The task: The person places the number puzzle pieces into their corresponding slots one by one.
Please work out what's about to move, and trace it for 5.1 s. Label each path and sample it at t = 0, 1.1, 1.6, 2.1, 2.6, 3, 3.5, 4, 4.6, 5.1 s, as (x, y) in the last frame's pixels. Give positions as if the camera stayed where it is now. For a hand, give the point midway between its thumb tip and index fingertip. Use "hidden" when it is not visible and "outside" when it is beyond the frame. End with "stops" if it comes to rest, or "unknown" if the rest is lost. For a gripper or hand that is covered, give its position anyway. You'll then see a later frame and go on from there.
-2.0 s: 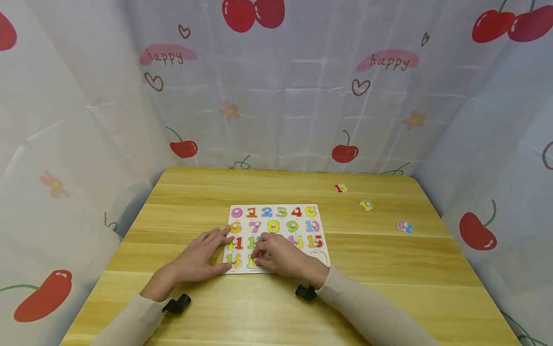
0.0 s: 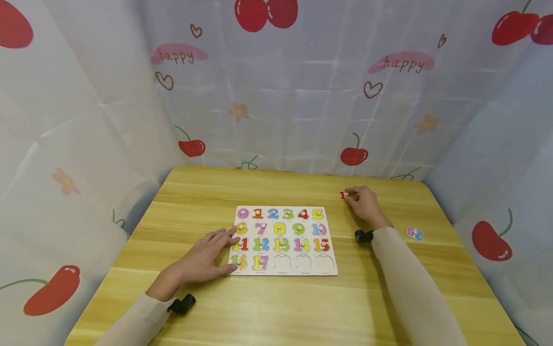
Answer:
red and yellow number 18 puzzle piece: (346, 195) (334, 208) (310, 231) (287, 260) (281, 264) stops
right hand: (348, 194) (335, 208) (312, 232) (289, 260) (283, 264) (283, 264) (294, 254) (326, 226) (364, 206) (375, 207)

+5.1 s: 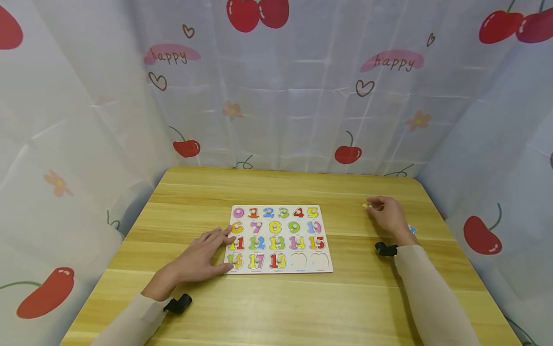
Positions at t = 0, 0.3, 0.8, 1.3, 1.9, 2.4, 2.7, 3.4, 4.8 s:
yellow and green number 19 puzzle piece: (368, 207) (368, 209) (352, 208) (320, 231) (299, 259) stops
right hand: (369, 205) (369, 207) (353, 208) (322, 231) (300, 259) (298, 262) (298, 262) (299, 262) (390, 223)

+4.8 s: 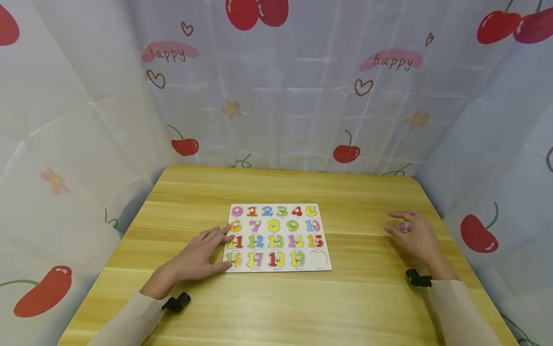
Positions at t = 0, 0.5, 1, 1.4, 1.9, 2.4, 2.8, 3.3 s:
blue and pink number 20 puzzle piece: (405, 227) (404, 227) (393, 229) (386, 229) (378, 231) (358, 232) (336, 242) (319, 259)
right hand: (388, 222) (404, 226) (394, 229) (388, 229) (381, 232) (361, 233) (340, 243) (323, 259)

